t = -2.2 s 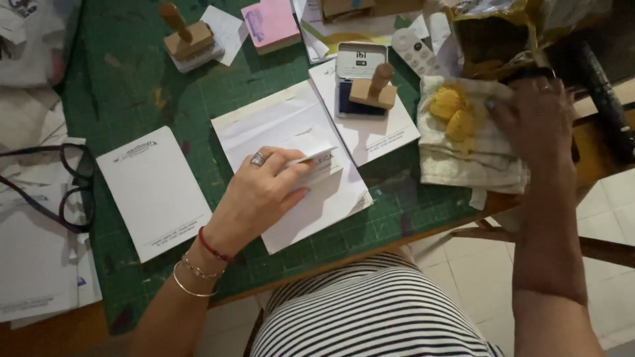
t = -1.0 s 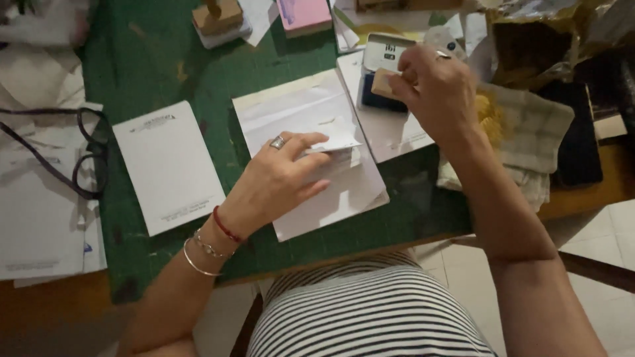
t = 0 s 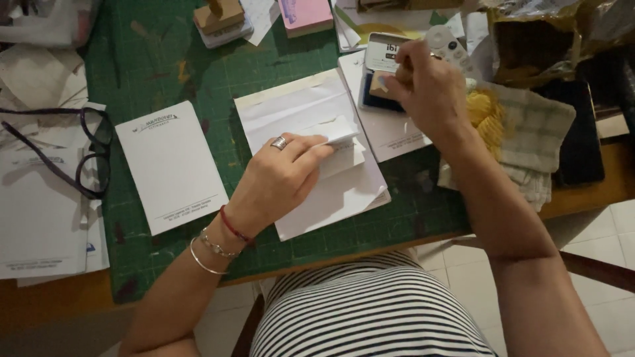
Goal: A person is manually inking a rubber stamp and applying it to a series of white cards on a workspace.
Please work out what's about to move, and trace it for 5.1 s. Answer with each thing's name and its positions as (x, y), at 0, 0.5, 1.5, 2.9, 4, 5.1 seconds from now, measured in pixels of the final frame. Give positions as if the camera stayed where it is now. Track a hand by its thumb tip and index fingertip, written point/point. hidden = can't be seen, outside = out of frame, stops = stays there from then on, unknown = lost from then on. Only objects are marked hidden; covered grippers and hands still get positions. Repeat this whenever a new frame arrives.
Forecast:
wooden rubber stamp with knob handle: (388, 82) (337, 160) (336, 160) (387, 86) (332, 160) (390, 85)
left hand: (315, 157)/(328, 151) (309, 142)/(325, 129) (305, 147)/(325, 138) (324, 175)/(329, 153) (310, 138)/(324, 121) (313, 148)/(321, 132)
right hand: (384, 80)/(404, 60) (337, 155)/(343, 149) (337, 154)/(342, 144) (388, 77)/(402, 69) (334, 150)/(335, 148) (406, 73)/(417, 67)

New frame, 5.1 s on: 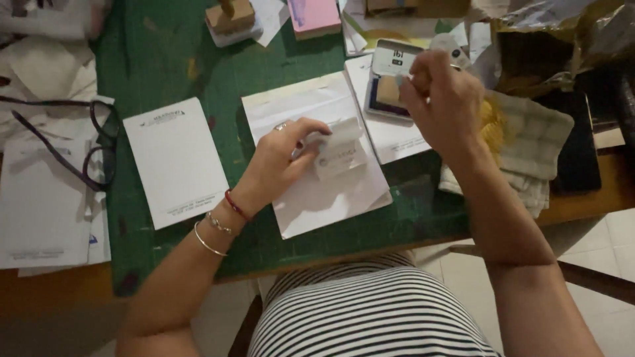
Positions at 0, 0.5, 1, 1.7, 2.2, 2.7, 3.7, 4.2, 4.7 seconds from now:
black smartphone: (576, 142) (576, 142) (578, 124) (590, 115) (594, 124) (587, 130) (578, 140) stops
left hand: (318, 148)/(327, 132) (312, 149)/(326, 133) (314, 150)/(328, 136) (313, 149)/(326, 137) (313, 150)/(325, 136) (312, 149)/(327, 135) (316, 146)/(328, 133) (333, 182)/(334, 153) (328, 172)/(333, 150)
right hand: (411, 78)/(422, 73) (587, 85)/(598, 72) (566, 139)/(594, 129) (554, 148)/(620, 116) (559, 148)/outside (557, 143)/outside (403, 74)/(410, 69) (399, 81)/(406, 72) (402, 80)/(408, 74)

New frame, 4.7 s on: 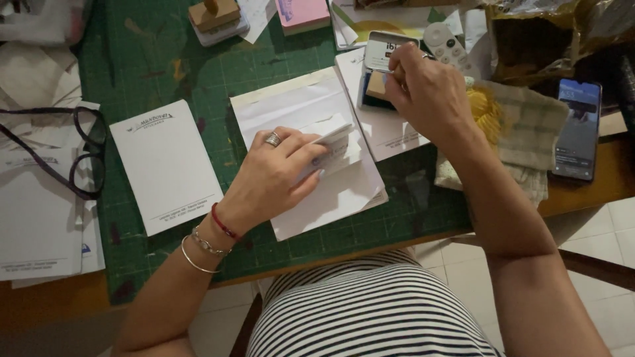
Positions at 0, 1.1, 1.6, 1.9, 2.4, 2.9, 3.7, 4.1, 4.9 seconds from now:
wooden rubber stamp with knob handle: (383, 84) (321, 160) (323, 159) (362, 142) (391, 77) (384, 84) stops
small stack of white cards: (334, 145) (315, 144) (315, 143) (330, 148) stops
left hand: (318, 172)/(323, 149) (302, 140)/(319, 120) (306, 140)/(322, 120) (306, 141)/(318, 123) (314, 144)/(323, 141) (311, 147)/(324, 144) (322, 177)/(324, 143) (322, 176)/(324, 144) (318, 157)/(314, 153)
right hand: (392, 74)/(398, 67) (327, 156)/(327, 145) (327, 156)/(329, 142) (376, 130)/(375, 113) (399, 69)/(411, 57) (392, 73)/(401, 65) stops

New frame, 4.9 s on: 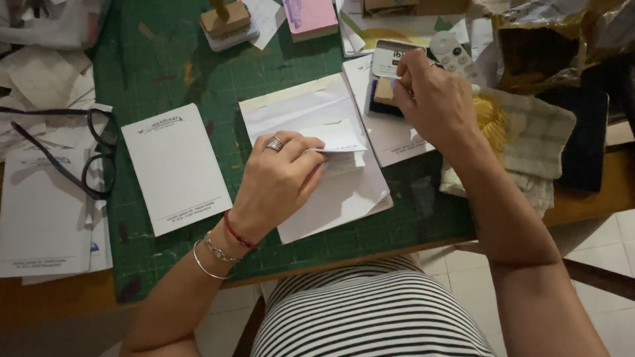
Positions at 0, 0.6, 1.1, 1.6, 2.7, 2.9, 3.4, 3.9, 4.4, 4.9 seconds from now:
wooden rubber stamp with knob handle: (390, 90) (390, 90) (390, 90) (390, 91) (390, 91) (390, 91) (391, 91) (389, 93) (395, 111) (328, 163)
left hand: (324, 162)/(320, 159) (319, 161)/(319, 155) (314, 170)/(322, 153) (329, 177)/(321, 147) (328, 174)/(321, 146) (328, 171)/(322, 147) (321, 154)/(324, 156) (309, 149)/(324, 135) (312, 141)/(323, 120) (314, 136)/(325, 110)
right hand: (395, 83)/(405, 70) (397, 83)/(406, 71) (396, 82)/(406, 71) (396, 82)/(405, 71) (396, 83)/(406, 71) (396, 82)/(406, 71) (397, 83)/(407, 70) (395, 86)/(404, 76) (417, 95)/(426, 94) (336, 161)/(335, 147)

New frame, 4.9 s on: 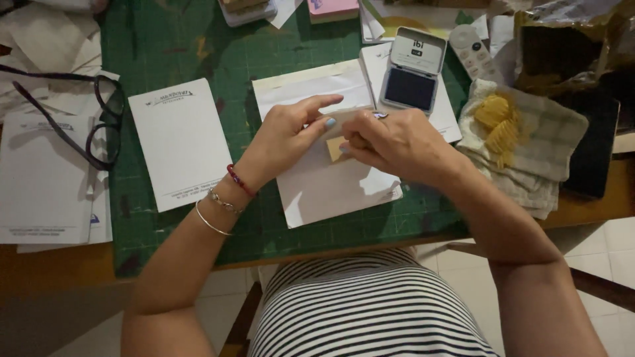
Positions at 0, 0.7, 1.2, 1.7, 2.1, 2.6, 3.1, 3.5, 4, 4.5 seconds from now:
wooden rubber stamp with knob handle: (342, 148) (339, 150) (340, 149) (423, 80) (408, 84) (407, 83) (407, 83) (409, 83) (419, 80) (342, 151)
small stack of white cards: (340, 132) (338, 133) (340, 129) (352, 136) (353, 134) (353, 136) (354, 134) (354, 135) (349, 136) (339, 135)
left hand: (330, 120)/(343, 94) (331, 120)/(344, 94) (329, 125)/(344, 99) (336, 137)/(345, 137) (329, 139)/(339, 140) (336, 170)/(339, 135) (338, 155)/(339, 135) (323, 134)/(344, 126) (329, 126)/(331, 98) (331, 122)/(333, 90)
right hand: (350, 146)/(351, 131) (348, 151)/(350, 136) (346, 148)/(347, 133) (440, 65)/(454, 56) (414, 73)/(426, 65) (416, 74)/(428, 65) (416, 75)/(426, 65) (416, 75)/(427, 63) (441, 63)/(449, 60) (346, 150)/(351, 134)

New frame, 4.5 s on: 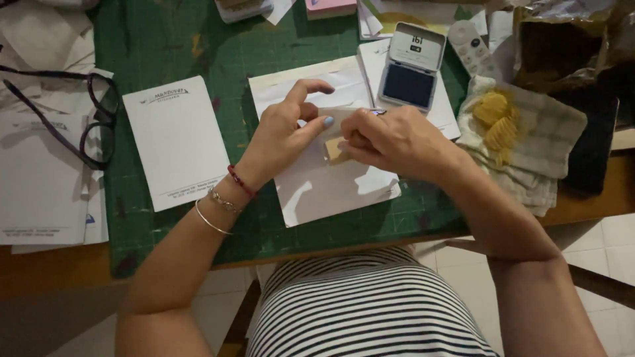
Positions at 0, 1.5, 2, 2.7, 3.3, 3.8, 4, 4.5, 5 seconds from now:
wooden rubber stamp with knob handle: (340, 149) (399, 133) (412, 77) stops
small stack of white cards: (337, 133) (350, 137) (353, 132) stops
left hand: (329, 120)/(331, 87) (330, 124)/(344, 108) (327, 140)/(339, 139) (338, 173)/(341, 134) (339, 165)/(339, 129) (339, 161)/(341, 131) (341, 163)/(340, 130) (338, 158)/(341, 131) (339, 158)/(340, 131)
right hand: (345, 148)/(350, 132) (414, 112)/(418, 91) (419, 70)/(435, 57) (419, 67)/(430, 58) stops

